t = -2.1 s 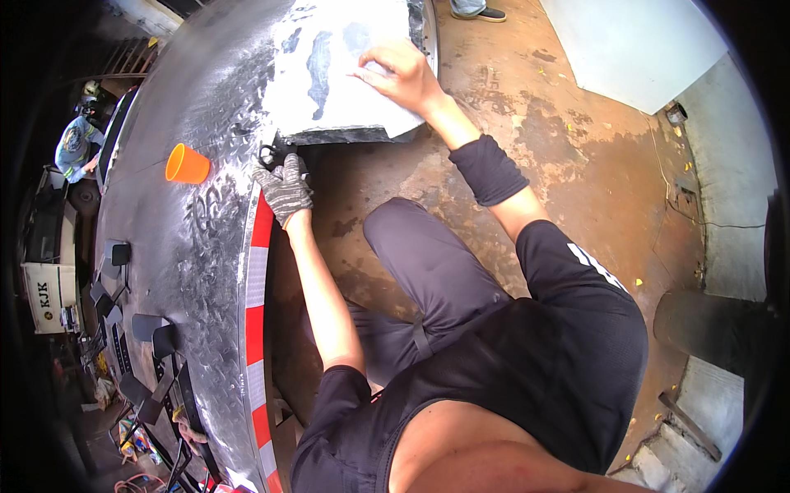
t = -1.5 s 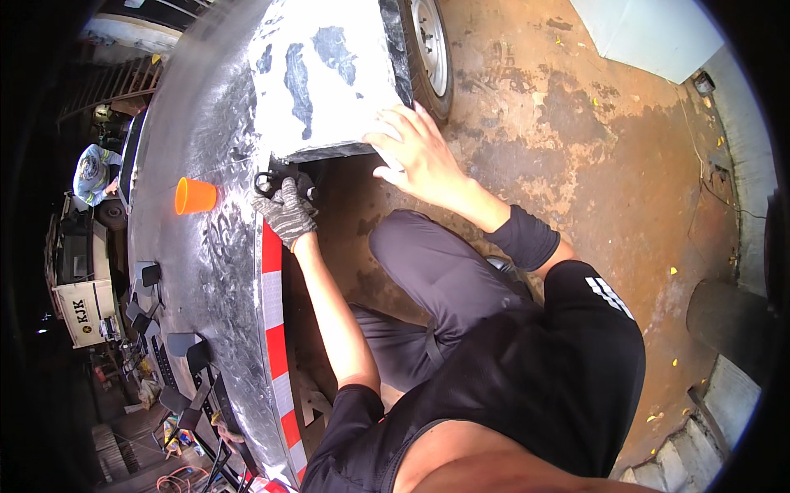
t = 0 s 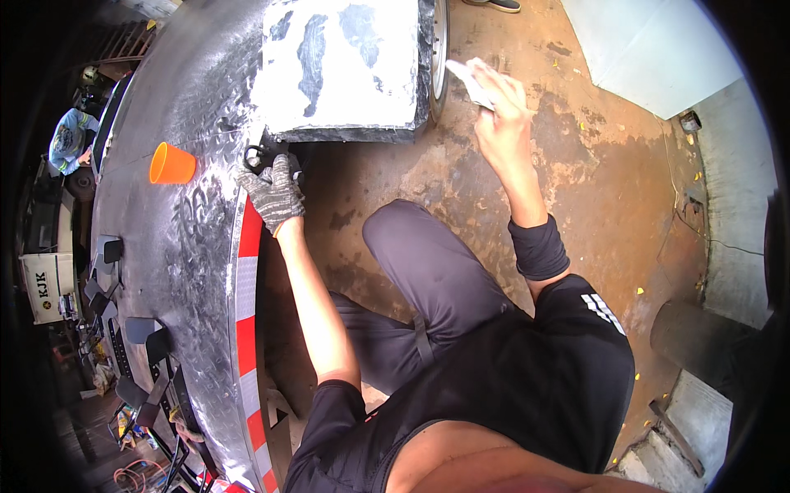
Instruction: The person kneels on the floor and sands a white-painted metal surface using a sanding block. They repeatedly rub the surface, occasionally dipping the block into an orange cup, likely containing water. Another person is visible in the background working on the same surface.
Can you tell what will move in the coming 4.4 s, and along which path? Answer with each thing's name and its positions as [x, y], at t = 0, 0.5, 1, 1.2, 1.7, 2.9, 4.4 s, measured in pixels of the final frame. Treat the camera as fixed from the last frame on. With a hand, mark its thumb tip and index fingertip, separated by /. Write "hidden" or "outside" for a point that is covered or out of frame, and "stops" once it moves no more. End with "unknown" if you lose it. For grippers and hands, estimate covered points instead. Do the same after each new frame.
white folded sandpaper: [472, 84] [445, 59] [439, 53] [440, 68] [437, 58] [435, 88] [436, 46]
left hand: [281, 159]/[247, 159] [294, 155]/[261, 152] [285, 153]/[250, 152] [292, 155]/[258, 154] [293, 157]/[263, 151] [294, 161]/[261, 155] [275, 167]/[244, 167]
right hand: [486, 104]/[466, 65] [455, 95]/[430, 60] [449, 83]/[420, 44] [453, 101]/[426, 63] [443, 87]/[414, 48] [421, 96]/[406, 86] [421, 66]/[411, 61]

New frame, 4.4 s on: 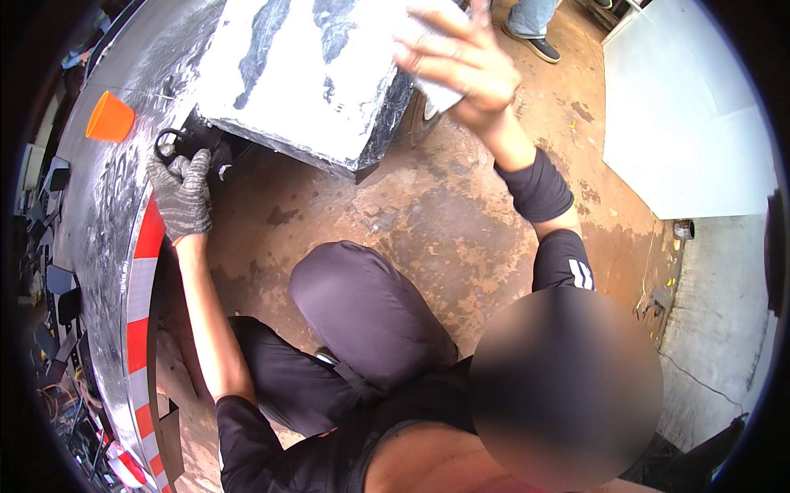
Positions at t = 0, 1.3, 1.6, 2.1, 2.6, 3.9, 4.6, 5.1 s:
white folded sandpaper: [438, 59] [413, 47] [421, 73] [424, 70] [417, 50] [398, 105] [405, 103] [435, 115]
left hand: [204, 153]/[174, 141] [202, 152]/[175, 140] [206, 153]/[177, 142] [205, 152]/[177, 140] [207, 157]/[178, 143] [205, 157]/[173, 144] [212, 155]/[179, 138] [231, 143]/[215, 122]
right hand: [406, 81]/[393, 69] [394, 74]/[389, 70] [391, 95]/[388, 93] [399, 79]/[396, 79] [402, 77]/[390, 71] [375, 125]/[370, 124] [378, 133]/[377, 134] [424, 129]/[419, 104]

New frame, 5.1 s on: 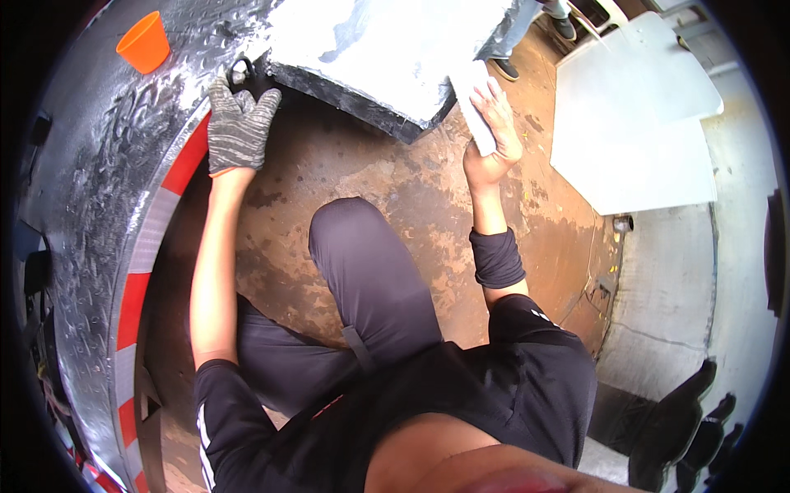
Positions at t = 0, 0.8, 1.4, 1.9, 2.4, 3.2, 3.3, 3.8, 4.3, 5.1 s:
white folded sandpaper: [475, 105] [468, 99] [495, 144] [456, 120] [461, 116] [448, 123] [452, 121] [449, 124] [470, 100] [449, 127]
left hand: [268, 102]/[256, 78] [288, 90]/[263, 57] [275, 90]/[241, 59] [273, 95]/[244, 61] [274, 92]/[246, 58] [267, 93]/[243, 60] [272, 93]/[245, 64] [268, 92]/[239, 69] [278, 92]/[237, 64] [269, 91]/[242, 64]
right hand: [464, 113]/[468, 96] [444, 105]/[484, 85] [501, 144]/[499, 127] [431, 125]/[456, 108] [431, 118]/[443, 109] [419, 127]/[425, 111] [432, 116]/[439, 102] [423, 127]/[430, 115] [436, 104]/[448, 90] [424, 129]/[435, 117]

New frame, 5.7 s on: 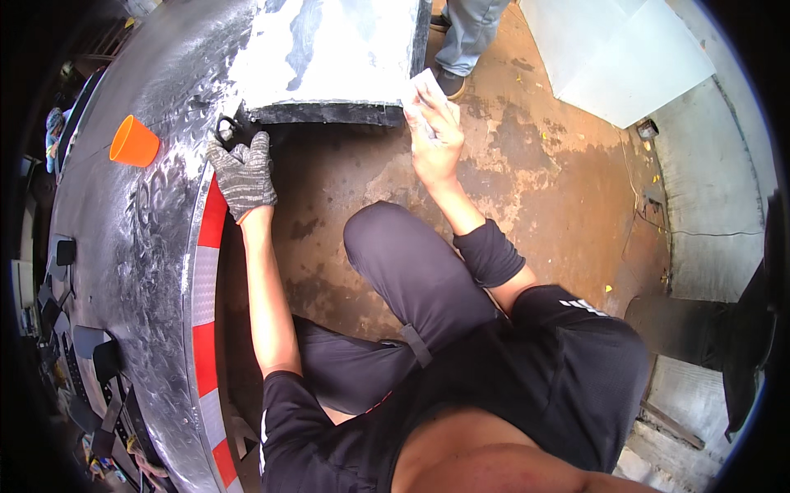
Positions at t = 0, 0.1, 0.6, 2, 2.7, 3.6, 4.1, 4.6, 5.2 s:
white folded sandpaper: [423, 97] [437, 69] [453, 63] [424, 76] [424, 90] [429, 69] [428, 70] [428, 65] [428, 54]
left hand: [264, 132]/[225, 126] [274, 129]/[235, 121] [265, 128]/[227, 123] [261, 135]/[227, 131] [257, 133]/[224, 130] [257, 134]/[223, 133] [259, 134]/[225, 132] [255, 135]/[221, 133] [267, 141]/[269, 125]
right hand: [405, 102]/[409, 89] [416, 85]/[419, 71] [437, 67]/[448, 52] [405, 71]/[405, 58] [394, 82]/[426, 55] [398, 68]/[434, 46] [397, 75]/[432, 46] [400, 70]/[429, 39] [402, 66]/[439, 23]

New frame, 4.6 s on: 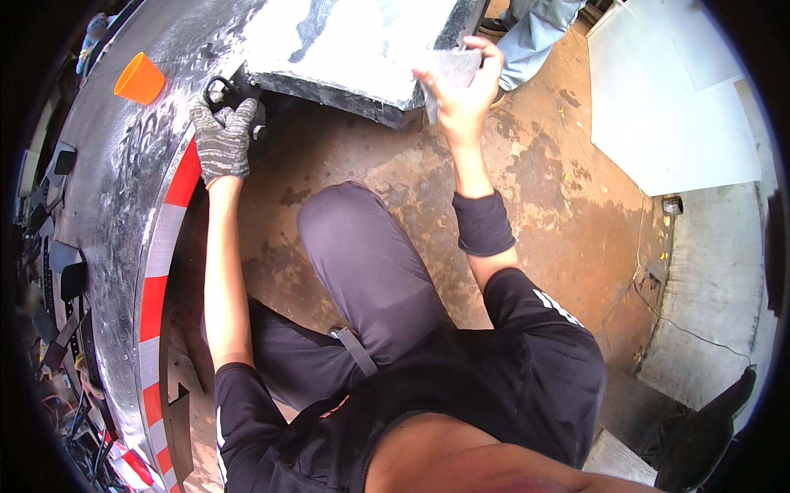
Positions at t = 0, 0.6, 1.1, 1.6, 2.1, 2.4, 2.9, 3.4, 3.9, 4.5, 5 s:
white folded sandpaper: [449, 74] [450, 62] [361, 54] [362, 40] [411, 28] outside [417, 0] [420, 9] [422, 21] [432, 44] [418, 38]
left hand: [253, 102]/[222, 92] [267, 109]/[274, 93] [266, 111]/[272, 94] [273, 100]/[233, 81] [263, 110]/[274, 95] [268, 103]/[277, 89] [268, 108]/[277, 92] [272, 107]/[282, 91] [279, 107]/[288, 92] [286, 110]/[300, 92] [289, 94]/[280, 76]
right hand: [414, 72]/[462, 45] [417, 68]/[474, 30] [336, 89]/[322, 47] [339, 61]/[316, 30] [382, 36]/outside outside [390, 3]/outside [394, 11]/outside [389, 25]/outside [440, 67]/[412, 18] [426, 57]/[392, 10]

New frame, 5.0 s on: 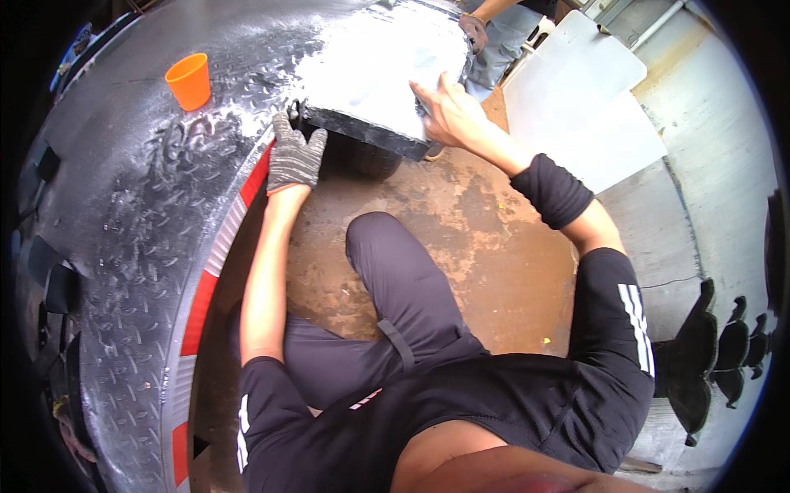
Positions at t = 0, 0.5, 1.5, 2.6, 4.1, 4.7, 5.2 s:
white folded sandpaper: [430, 102] [426, 86] [415, 109] [420, 112] [443, 82] [440, 74] [422, 40]
left hand: [315, 136]/[304, 120] [327, 126]/[292, 109] [321, 118]/[292, 105] [300, 135]/[301, 121] [309, 141]/[274, 123] [298, 146]/[301, 129] [294, 143]/[282, 117]
right hand: [434, 115]/[413, 81] [428, 101]/[410, 72] [413, 116]/[397, 89] [425, 125]/[404, 99] [420, 96]/[413, 77] [415, 91]/[409, 71] [402, 40]/[403, 21]

